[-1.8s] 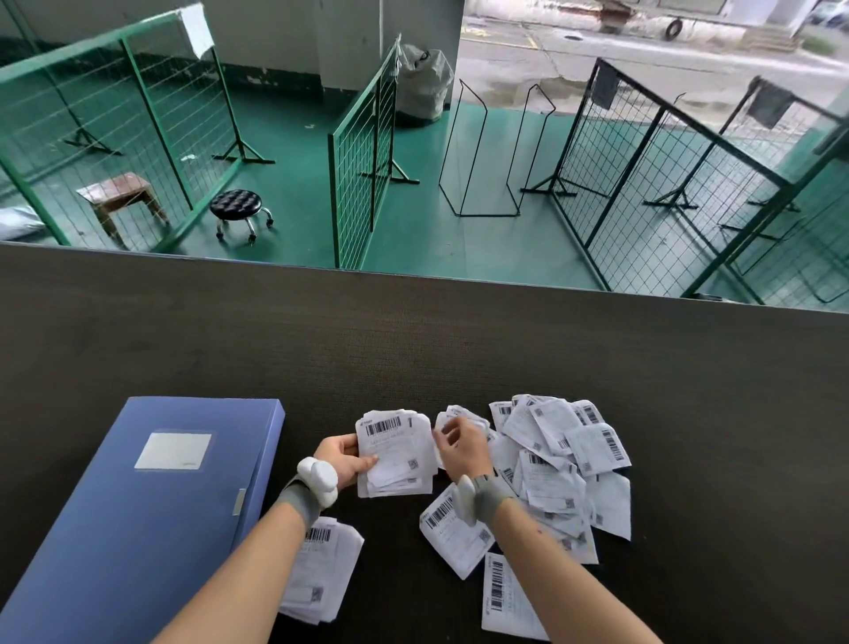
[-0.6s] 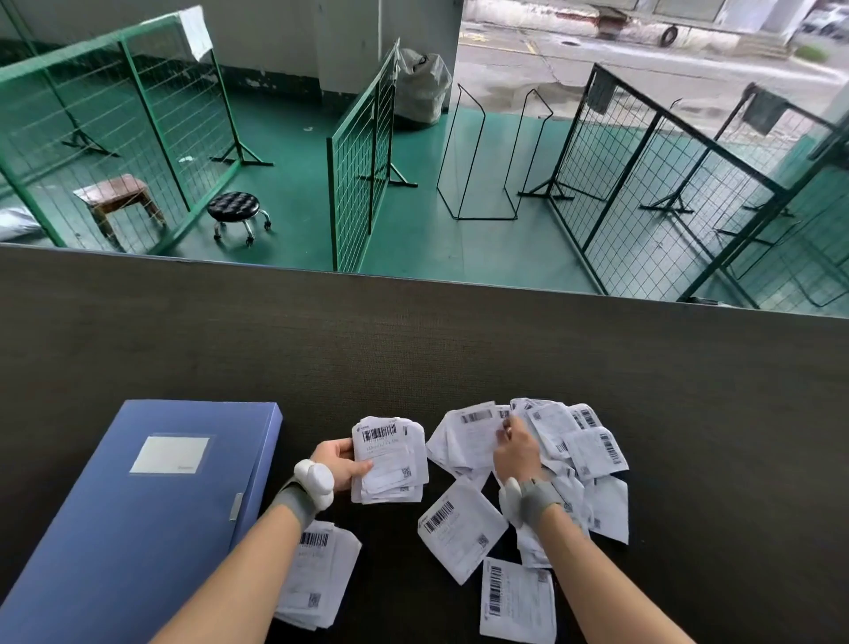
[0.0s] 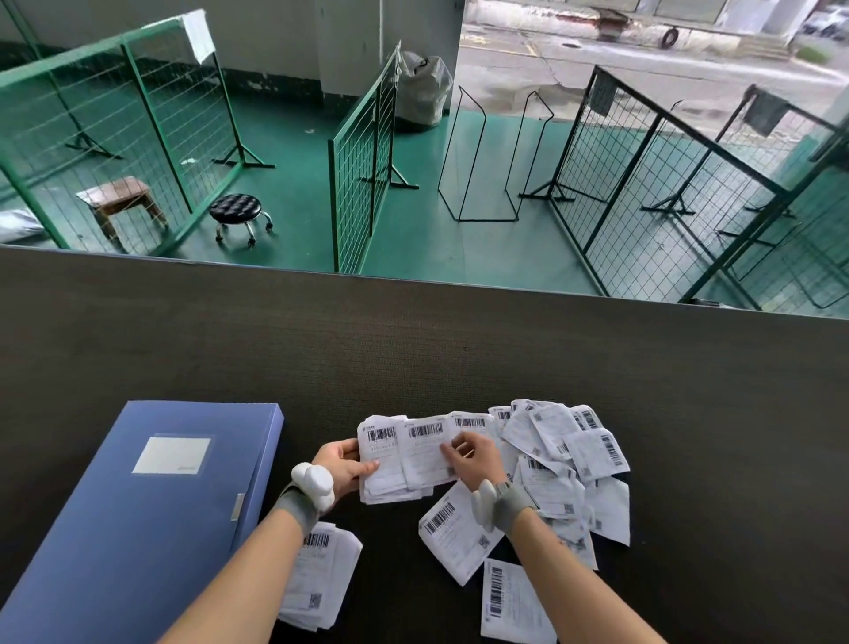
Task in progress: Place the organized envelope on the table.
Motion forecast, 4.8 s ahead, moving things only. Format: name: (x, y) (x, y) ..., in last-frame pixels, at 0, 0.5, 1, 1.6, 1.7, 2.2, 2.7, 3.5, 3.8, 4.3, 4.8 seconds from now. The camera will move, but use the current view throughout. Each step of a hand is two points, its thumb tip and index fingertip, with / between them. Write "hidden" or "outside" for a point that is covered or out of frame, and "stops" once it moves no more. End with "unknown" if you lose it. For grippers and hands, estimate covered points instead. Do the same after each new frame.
small white barcode envelope: (427, 451) (403, 459) (399, 459) (396, 461) (397, 460) hidden hidden hidden hidden hidden hidden
small white barcode envelope: (471, 428) (471, 428) (475, 440) (491, 443) (495, 433) (412, 455) (401, 457) (393, 461) hidden hidden hidden
small white barcode envelope: hidden hidden hidden hidden hidden (479, 435) (480, 445) (443, 411) (407, 452) (388, 459) (386, 464)
right hand: (441, 447)/(445, 454) (448, 437)/(458, 442) (493, 453)/(500, 456) (522, 449)/(524, 452) (518, 442)/(516, 445) (437, 459)/(438, 461) (484, 470)/(518, 454) (453, 425)/(458, 426) (426, 465)/(433, 464) (458, 463)/(502, 449) (485, 469)/(489, 458)

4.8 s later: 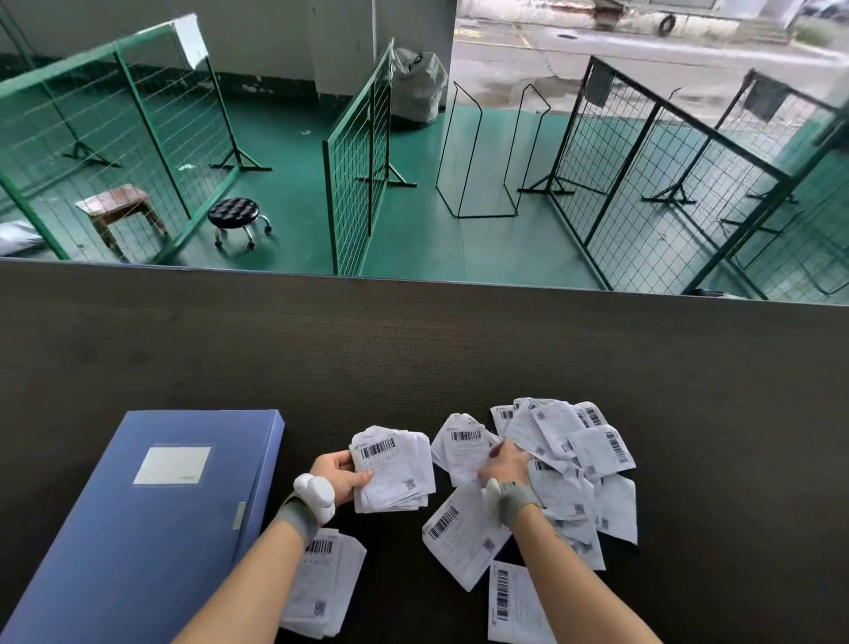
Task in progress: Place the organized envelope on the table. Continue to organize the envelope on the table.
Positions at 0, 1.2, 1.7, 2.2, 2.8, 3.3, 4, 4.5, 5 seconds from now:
stack of white barcode envelopes: (393, 469) (391, 459) (389, 471) (389, 475) (353, 502) (310, 582) (311, 588) (319, 577) (319, 577)
small white barcode envelope: (468, 453) (394, 453) hidden hidden hidden hidden hidden hidden hidden
large white barcode envelope: (466, 536) (466, 536) (466, 536) (466, 536) (466, 536) (466, 536) (466, 536) (464, 537) (448, 494)
left hand: (371, 482)/(370, 464) (372, 473)/(373, 448) (376, 491)/(386, 468) (373, 487)/(376, 460) (338, 496)/(335, 467) (289, 553)/(287, 527) (299, 557)/(284, 509) (387, 530)/(386, 495) (430, 506)/(424, 499)
right hand: (488, 471)/(493, 459) (414, 474)/(428, 443) (408, 490)/(409, 461) (409, 487)/(405, 462) (369, 494)/(372, 471) (337, 569)/(351, 543) (332, 572)/(358, 533) (466, 528)/(497, 477) (456, 482)/(467, 472)

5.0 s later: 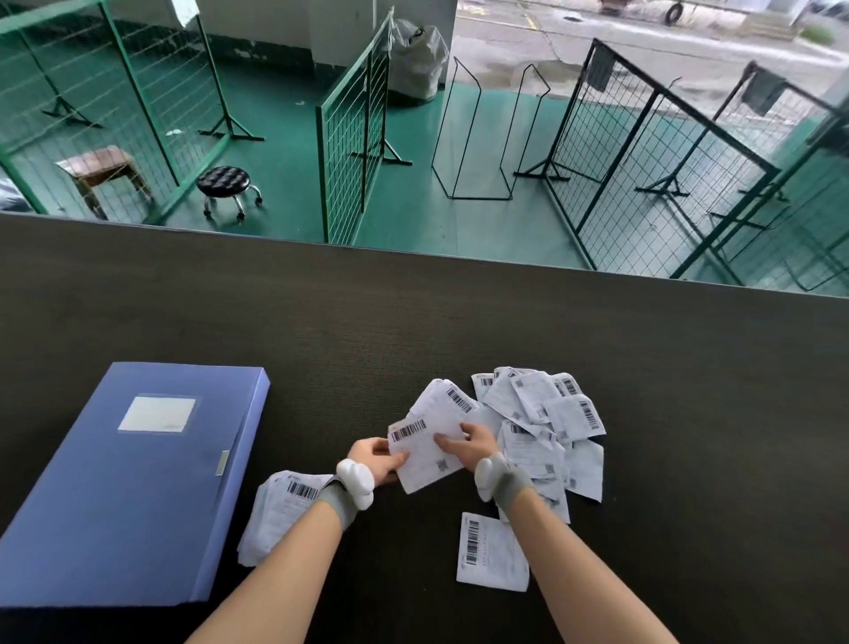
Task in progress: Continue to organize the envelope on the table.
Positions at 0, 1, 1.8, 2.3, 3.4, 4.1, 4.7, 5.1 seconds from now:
large white barcode envelope: (426, 449) (381, 433) (394, 437) (386, 433) (363, 434) (403, 432) (411, 479) (410, 487)
white barcode envelope: (447, 401) (441, 414) (394, 438) (376, 440) (352, 441) hidden hidden hidden
white barcode envelope: hidden hidden (457, 398) (445, 412) (395, 395) (403, 432) (411, 478) (409, 486)
left hand: (408, 459)/(402, 453) (354, 440)/(357, 422) (379, 429)/(380, 426) (363, 432)/(364, 426) (339, 433)/(339, 427) (382, 426)/(386, 422) (384, 477)/(388, 470) (383, 483)/(384, 477)
right hand: (433, 438)/(445, 431) (462, 398)/(464, 389) (398, 405)/(405, 400) (444, 428)/(475, 397) (418, 381)/(415, 376) (416, 415)/(428, 404) (464, 541)/(466, 483) (467, 519)/(472, 491)

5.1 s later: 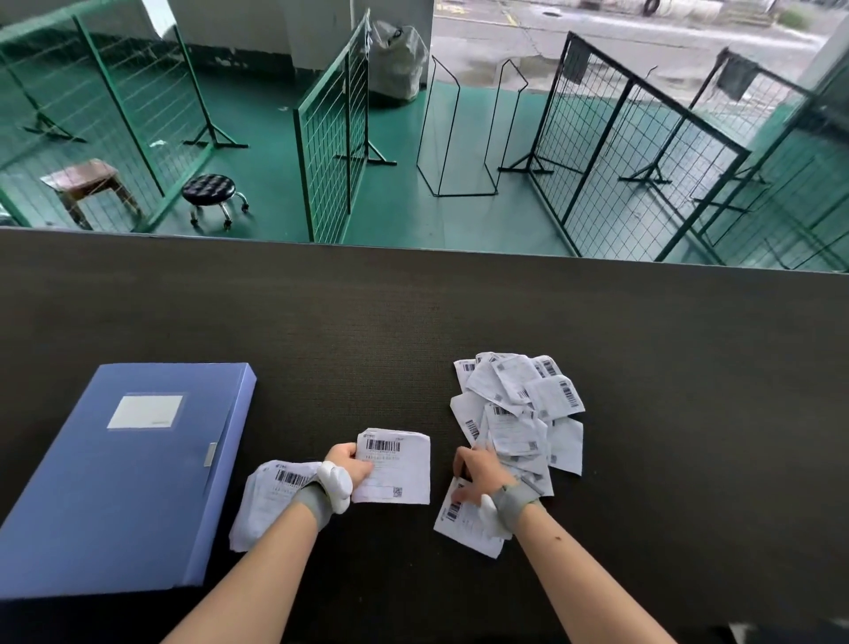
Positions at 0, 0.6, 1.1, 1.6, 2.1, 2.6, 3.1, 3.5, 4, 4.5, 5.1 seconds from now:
large white barcode envelope: (393, 467) (388, 462) (392, 452) (410, 445) (404, 446) (411, 443) (407, 434) (400, 420) (407, 429) (397, 425) (401, 427)
large white barcode envelope: (471, 518) (465, 500) (460, 479) (421, 439) (405, 446) (412, 444) (408, 435) hidden hidden hidden hidden
small white barcode envelope: hidden hidden (519, 418) (519, 418) (519, 418) (522, 416) (471, 408) (417, 402) (397, 423) (387, 419) (391, 421)
white barcode envelope: hidden hidden hidden hidden hidden hidden hidden (480, 404) (470, 411) (472, 412) (462, 378)
left hand: (369, 467)/(370, 462) (364, 465)/(365, 458) (369, 452)/(374, 446) (394, 439)/(395, 433) (383, 448)/(384, 438) (390, 445)/(392, 435) (387, 437)/(387, 428) (385, 421)/(385, 413) (384, 437)/(382, 425) (373, 432)/(372, 420) (378, 435)/(377, 422)
right hand: (452, 497)/(456, 472) (454, 469)/(459, 453) (449, 463)/(457, 454) (413, 421)/(424, 419) (478, 419)/(495, 414) (540, 429)/(551, 432) (490, 400)/(485, 411) (437, 414)/(439, 421) (465, 412)/(480, 409) (476, 433)/(512, 401) (475, 381)/(477, 381)

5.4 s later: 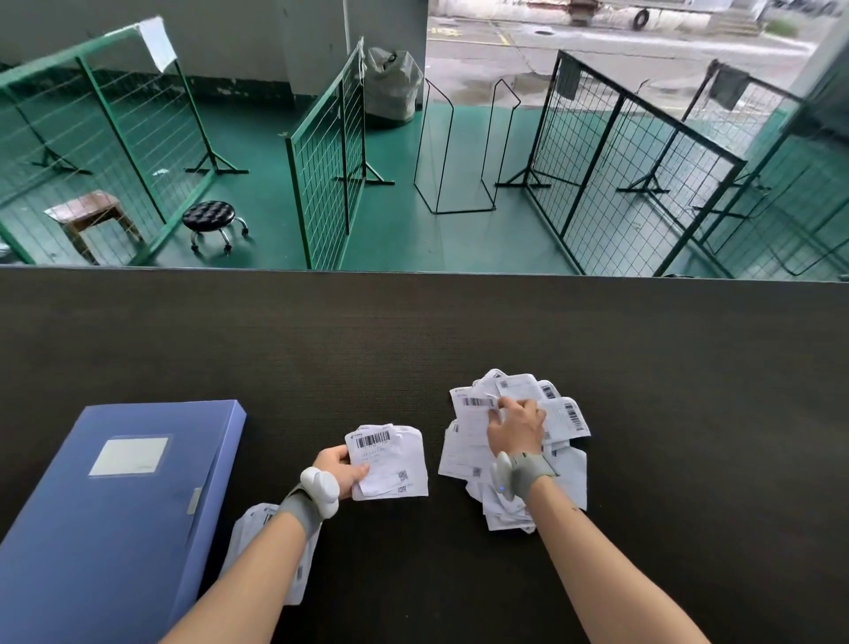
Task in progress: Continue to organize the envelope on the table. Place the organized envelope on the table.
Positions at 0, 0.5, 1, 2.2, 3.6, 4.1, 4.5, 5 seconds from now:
large white barcode envelope: (390, 463) (406, 463) (391, 464) (399, 447) (302, 521) (278, 556) hidden hidden
white barcode envelope: (476, 417) (406, 455) (385, 464) hidden hidden hidden hidden hidden
white barcode envelope: (466, 454) (466, 454) (477, 454) (396, 448) (292, 524) (273, 557) stops
left hand: (366, 473)/(366, 459) (388, 463)/(388, 450) (370, 473)/(370, 456) (378, 449)/(384, 440) (276, 512)/(275, 510) (242, 542)/(238, 511) (316, 504)/(316, 482) (421, 493)/(417, 478)
right hand: (494, 411)/(494, 409) (418, 442)/(420, 444) (483, 470)/(533, 444) (415, 456)/(414, 445) (322, 519)/(320, 506) (300, 552)/(308, 546) (391, 484)/(399, 491) (512, 485)/(548, 450)

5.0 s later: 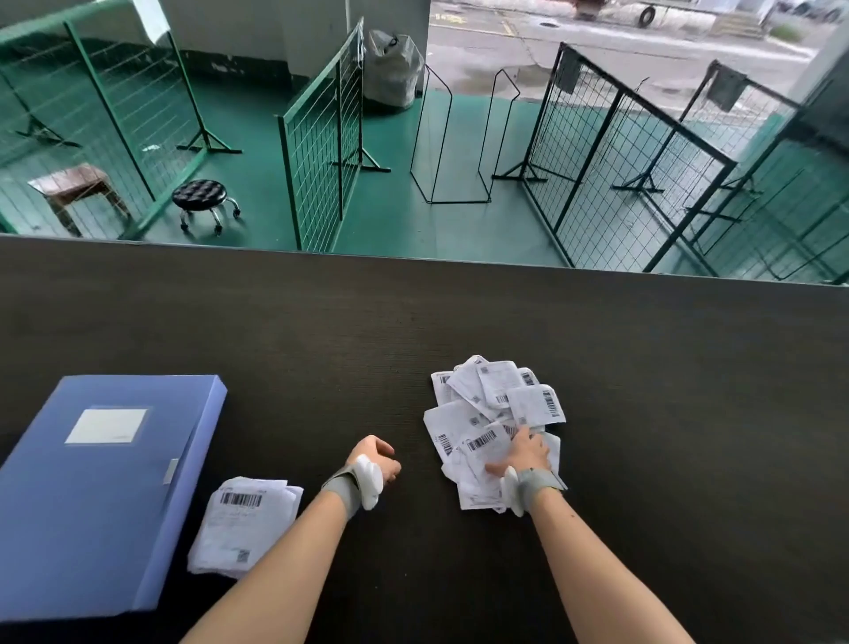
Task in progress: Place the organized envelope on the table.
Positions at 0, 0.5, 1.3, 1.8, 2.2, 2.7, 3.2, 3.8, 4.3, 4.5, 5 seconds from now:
small white barcode envelope: (490, 454) (482, 409) (434, 416) (443, 414) (437, 419) (432, 425) (444, 425) (428, 426) (446, 424) (425, 425) (427, 429)
small white barcode envelope: (535, 405) (535, 405) (539, 400) (482, 414) (441, 418) (434, 424) hidden hidden hidden hidden hidden
small white barcode envelope: hidden (489, 466) (489, 466) (489, 466) (490, 466) (509, 406) (454, 421) (435, 424) hidden hidden hidden
small white barcode envelope: hidden hidden hidden hidden hidden (501, 461) (501, 461) (513, 430) (465, 417) (441, 419) (442, 425)
large white barcode envelope: hidden hidden hidden hidden hidden (513, 471) (513, 471) (513, 471) (513, 471) (511, 466) (512, 428)
left hand: (395, 471)/(392, 456) (471, 427)/(456, 424) (433, 425)/(428, 419) (445, 416)/(444, 416) (431, 426)/(428, 420) (423, 430)/(424, 426) (436, 430)/(441, 424) (420, 433)/(424, 427) (442, 427)/(442, 422) (420, 430)/(421, 425) (419, 434)/(424, 427)
right hand: (485, 466)/(522, 435) (499, 412)/(501, 417) (554, 409)/(561, 411) (494, 406)/(490, 400) (485, 441)/(500, 425) (526, 391)/(523, 392) (474, 385)/(479, 388) (517, 407)/(516, 402) (466, 389)/(474, 388) (480, 447)/(498, 420) (512, 402)/(509, 403)

